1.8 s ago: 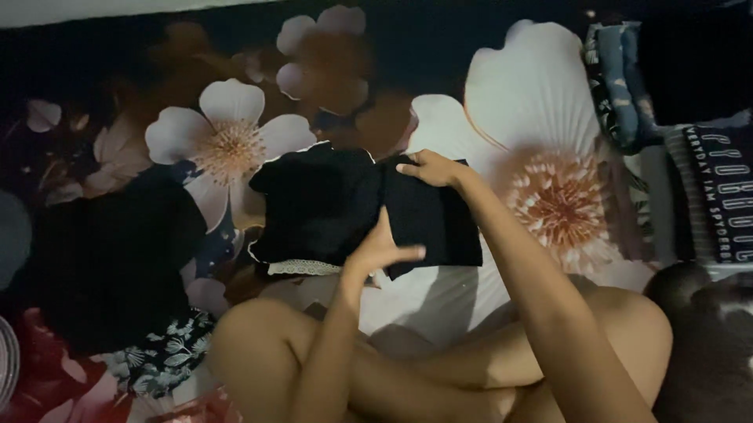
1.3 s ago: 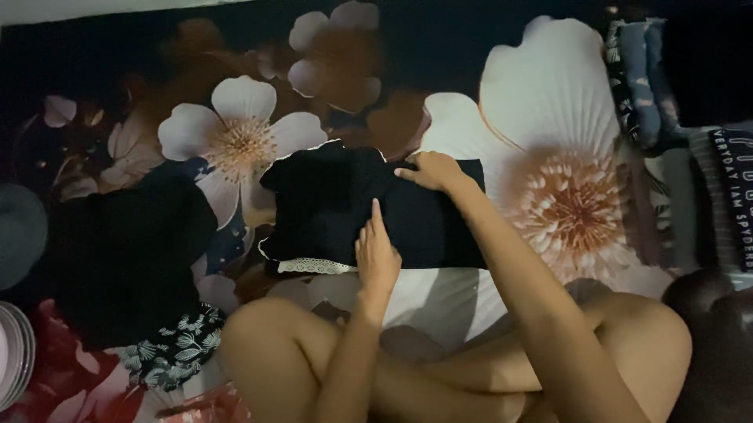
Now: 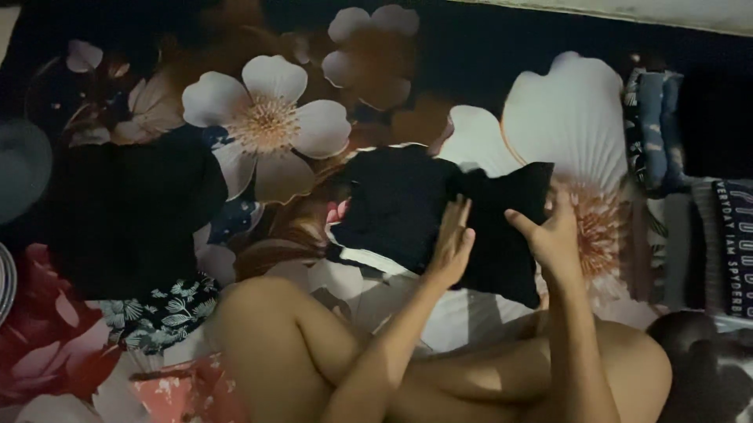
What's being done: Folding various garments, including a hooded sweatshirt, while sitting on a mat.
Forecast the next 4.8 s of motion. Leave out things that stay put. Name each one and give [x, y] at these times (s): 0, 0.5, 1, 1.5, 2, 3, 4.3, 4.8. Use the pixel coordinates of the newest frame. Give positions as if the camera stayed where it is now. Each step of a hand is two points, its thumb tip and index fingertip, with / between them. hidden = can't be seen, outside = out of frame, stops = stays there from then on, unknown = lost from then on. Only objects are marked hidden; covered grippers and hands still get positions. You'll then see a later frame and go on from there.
black garment with white lace trim: [438, 223] [426, 210] [417, 221] [419, 223] [424, 229] [424, 209] [431, 226] [435, 228]
left hand: [476, 231]/[470, 199] [448, 217]/[451, 195] [428, 243]/[438, 229] [427, 260]/[417, 258] [426, 276]/[406, 279] [444, 277]/[451, 277] [420, 183]/[411, 166] [432, 188]/[424, 170]
right hand: [510, 210]/[535, 178] [379, 194]/[389, 184] [393, 222]/[391, 187] [413, 203]/[419, 173] [455, 204]/[459, 178] [476, 170]/[469, 165] [443, 224]/[462, 201] [447, 225]/[467, 201]

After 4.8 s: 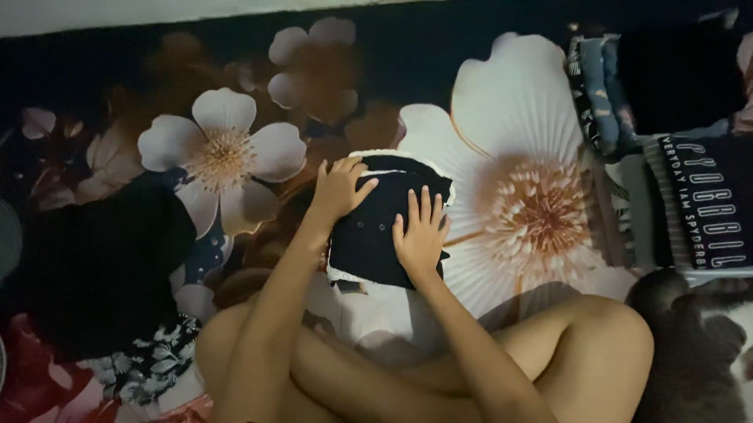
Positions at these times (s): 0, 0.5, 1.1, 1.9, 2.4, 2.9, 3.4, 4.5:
black garment with white lace trim: [388, 223] [384, 235] [383, 239] [384, 239] [383, 234] [386, 232] [382, 232] [390, 215]
left hand: [378, 185]/[368, 168] [393, 202]/[389, 184] [381, 198]/[378, 183] [373, 190]/[358, 190] [355, 170]/[353, 171] [358, 168]/[353, 159] [379, 205]/[374, 178] [353, 195]/[321, 187]
right hand: [398, 218]/[412, 191] [409, 223]/[444, 203] [408, 204]/[412, 180] [418, 200]/[416, 198] [431, 192]/[431, 184] [444, 191]/[450, 179] [386, 202]/[399, 179] [415, 212]/[449, 193]

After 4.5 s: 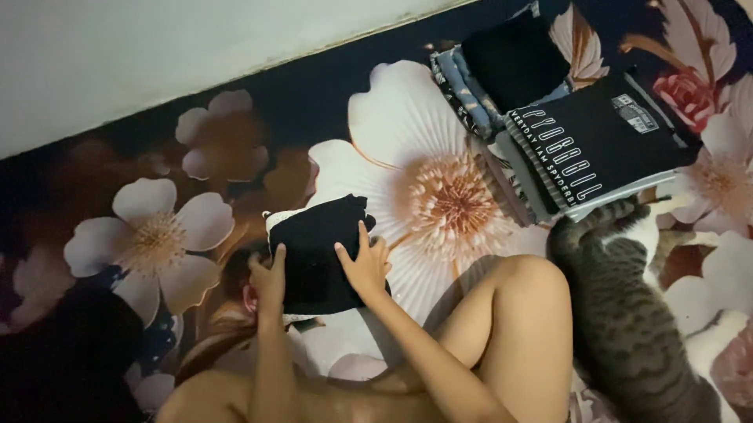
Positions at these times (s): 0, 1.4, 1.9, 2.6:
black garment with white lace trim: [321, 255] [581, 153] [589, 135] [589, 135]
left hand: [280, 246]/[249, 248] [567, 147]/[542, 148] [514, 185]/[500, 166] [161, 422]/outside
right hand: [336, 245]/[363, 219] [620, 118]/[619, 109] [567, 125]/[594, 90] [563, 119]/[575, 116]

